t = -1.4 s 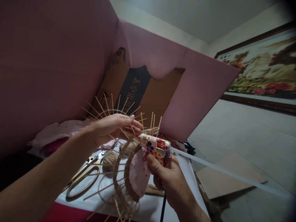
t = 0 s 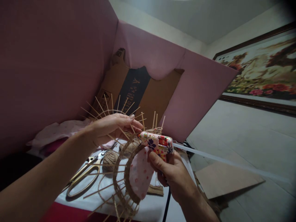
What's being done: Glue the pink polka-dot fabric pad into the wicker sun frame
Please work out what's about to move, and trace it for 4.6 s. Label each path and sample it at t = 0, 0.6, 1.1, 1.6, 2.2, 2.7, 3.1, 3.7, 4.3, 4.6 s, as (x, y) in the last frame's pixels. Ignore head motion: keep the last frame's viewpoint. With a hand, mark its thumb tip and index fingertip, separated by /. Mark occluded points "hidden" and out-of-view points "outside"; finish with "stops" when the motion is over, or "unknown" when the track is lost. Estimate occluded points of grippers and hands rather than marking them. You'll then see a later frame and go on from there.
floral-patterned hot glue gun: (159, 144) (157, 146) (156, 148) (162, 148) (189, 150) (176, 147) (171, 151) (176, 154) stops
wicker sun frame with pink polka-dot pad: (136, 167) (136, 168) (136, 168) (135, 168) (136, 165) (137, 165) (138, 167) (138, 171) stops
left hand: (137, 117)/(143, 127) (137, 117)/(143, 127) (138, 117)/(143, 127) (137, 117)/(142, 127) (135, 133)/(137, 126) (133, 133)/(136, 127) (136, 129)/(138, 129) (133, 135)/(138, 131) (134, 137)/(137, 132) (134, 138)/(137, 133)
right hand: (149, 150)/(148, 151) (148, 152)/(147, 152) (147, 156)/(147, 155) (156, 155)/(152, 161) (183, 154)/(179, 149) (170, 146)/(169, 148) (158, 154)/(161, 154) (160, 158)/(164, 159) (159, 159)/(162, 160) (159, 159)/(163, 162)

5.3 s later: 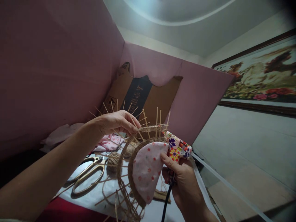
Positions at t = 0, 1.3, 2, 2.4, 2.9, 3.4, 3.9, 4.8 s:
left hand: (139, 132)/(140, 128) (138, 132)/(140, 128) (139, 127)/(144, 127) (139, 126)/(144, 125) (139, 124)/(144, 124) (139, 125)/(144, 125) (138, 126)/(144, 125) (137, 123)/(143, 123)

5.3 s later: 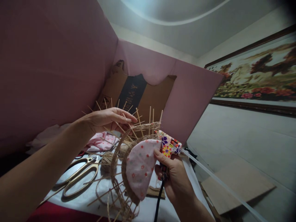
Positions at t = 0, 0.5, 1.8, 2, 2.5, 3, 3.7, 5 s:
floral-patterned hot glue gun: (168, 145) (168, 145) (169, 144) (169, 145) (169, 144) (168, 145) (166, 151) (169, 150)
wicker sun frame with pink polka-dot pad: (136, 163) (135, 162) (135, 162) (135, 162) (135, 162) (135, 162) (137, 159) (141, 154)
left hand: (130, 122)/(137, 121) (130, 122)/(137, 121) (130, 124)/(138, 121) (130, 127)/(137, 121) (131, 127)/(137, 122) (130, 127)/(137, 123) (123, 103)/(132, 116) (130, 117)/(137, 124)

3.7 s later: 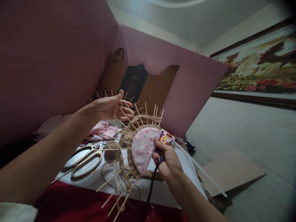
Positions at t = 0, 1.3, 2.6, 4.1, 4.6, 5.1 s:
floral-patterned hot glue gun: (166, 139) (169, 138) (168, 138) (175, 138) (183, 136) (188, 136)
wicker sun frame with pink polka-dot pad: (138, 147) (141, 142) (140, 143) (150, 135) (155, 131) (160, 129)
left hand: (124, 92)/(133, 106) (130, 107)/(137, 114) (129, 99)/(136, 109) (131, 151)/(145, 156) (105, 218)/outside unknown
right hand: (153, 139)/(157, 138) (156, 136)/(159, 135) (156, 137)/(160, 137) (162, 135)/(166, 133) (169, 132)/(175, 131) (175, 129)/(180, 129)

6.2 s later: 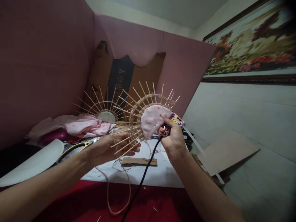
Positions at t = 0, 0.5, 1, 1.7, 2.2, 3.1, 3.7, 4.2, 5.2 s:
floral-patterned hot glue gun: (175, 121) (170, 124) (165, 125) (169, 131) (147, 153) (146, 155) stops
wicker sun frame with pink polka-dot pad: (148, 117) (147, 119) (141, 124) (130, 116) (134, 118) (135, 120) stops
left hand: (130, 137)/(137, 137) (114, 129)/(132, 136) (126, 142)/(132, 137) (119, 136)/(123, 130) (121, 138)/(125, 131) (123, 140)/(127, 132) (122, 139)/(127, 134) stops
right hand: (162, 116)/(167, 116) (160, 118)/(165, 120) (154, 122)/(158, 122) (163, 134)/(159, 127) (146, 158)/(143, 167) (143, 161)/(140, 170) (142, 163)/(140, 172) (142, 163)/(138, 170) (143, 164)/(144, 178)

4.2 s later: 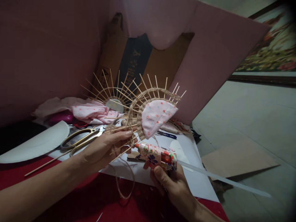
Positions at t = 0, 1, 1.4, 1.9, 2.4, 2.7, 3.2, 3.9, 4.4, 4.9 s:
floral-patterned hot glue gun: (158, 156) (159, 157) (159, 158) (159, 159) (160, 159) (159, 159) (159, 159) (159, 161) (158, 161) (161, 162)
right hand: (154, 164)/(148, 170) (155, 166)/(153, 181) (153, 169)/(152, 179) (153, 171)/(150, 174) (153, 172)/(152, 179) (154, 171)/(149, 167) (153, 172)/(148, 166) (153, 172)/(149, 176) (154, 173)/(148, 169) (155, 172)/(151, 162)

